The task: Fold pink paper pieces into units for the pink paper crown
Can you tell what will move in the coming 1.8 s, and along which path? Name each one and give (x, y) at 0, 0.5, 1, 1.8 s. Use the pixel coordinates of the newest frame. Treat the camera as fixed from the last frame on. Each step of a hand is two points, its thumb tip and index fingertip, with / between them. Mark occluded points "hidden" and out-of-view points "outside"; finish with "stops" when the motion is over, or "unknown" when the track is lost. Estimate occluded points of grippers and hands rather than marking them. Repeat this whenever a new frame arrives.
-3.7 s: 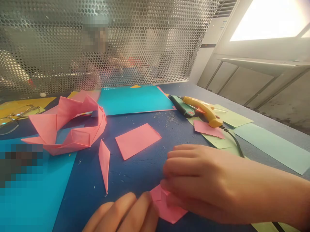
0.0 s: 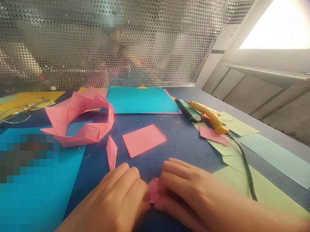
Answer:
left hand: (136, 192)/(139, 203) (141, 189)/(137, 198) (134, 191)/(140, 199) (147, 185)/(141, 185)
right hand: (156, 197)/(167, 209) (157, 190)/(173, 203) (156, 192)/(171, 199) (165, 201)/(175, 202)

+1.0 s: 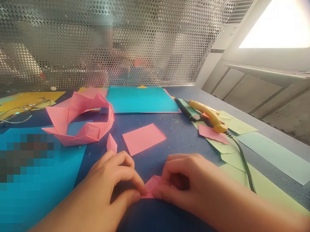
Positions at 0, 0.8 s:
left hand: (134, 188)/(140, 195) (147, 182)/(141, 182)
right hand: (156, 188)/(171, 196) (164, 197)/(174, 199)

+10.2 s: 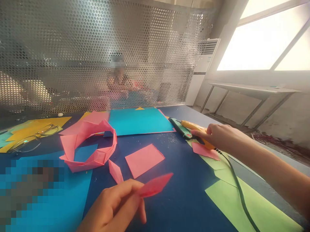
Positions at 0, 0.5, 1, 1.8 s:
yellow hot glue gun: (199, 131) (199, 131) (193, 113) (190, 171)
right hand: (196, 130)/(200, 129) (199, 136)/(201, 134) (185, 126)/(183, 125) (175, 166)/(187, 166)

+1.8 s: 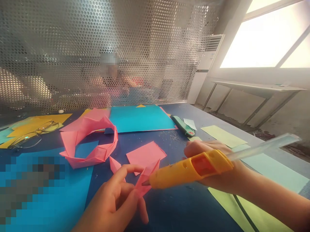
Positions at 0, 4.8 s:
yellow hot glue gun: (194, 169) (223, 183)
right hand: (178, 164)/(191, 164) (201, 153)/(208, 160)

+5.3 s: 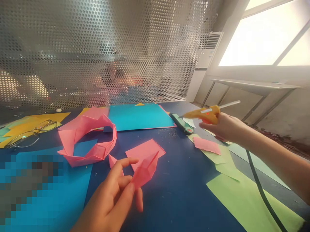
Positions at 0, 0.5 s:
folded pink paper unit: (145, 171) (149, 177)
yellow hot glue gun: (205, 115) (199, 125)
right hand: (199, 118)/(200, 116) (189, 124)/(190, 117)

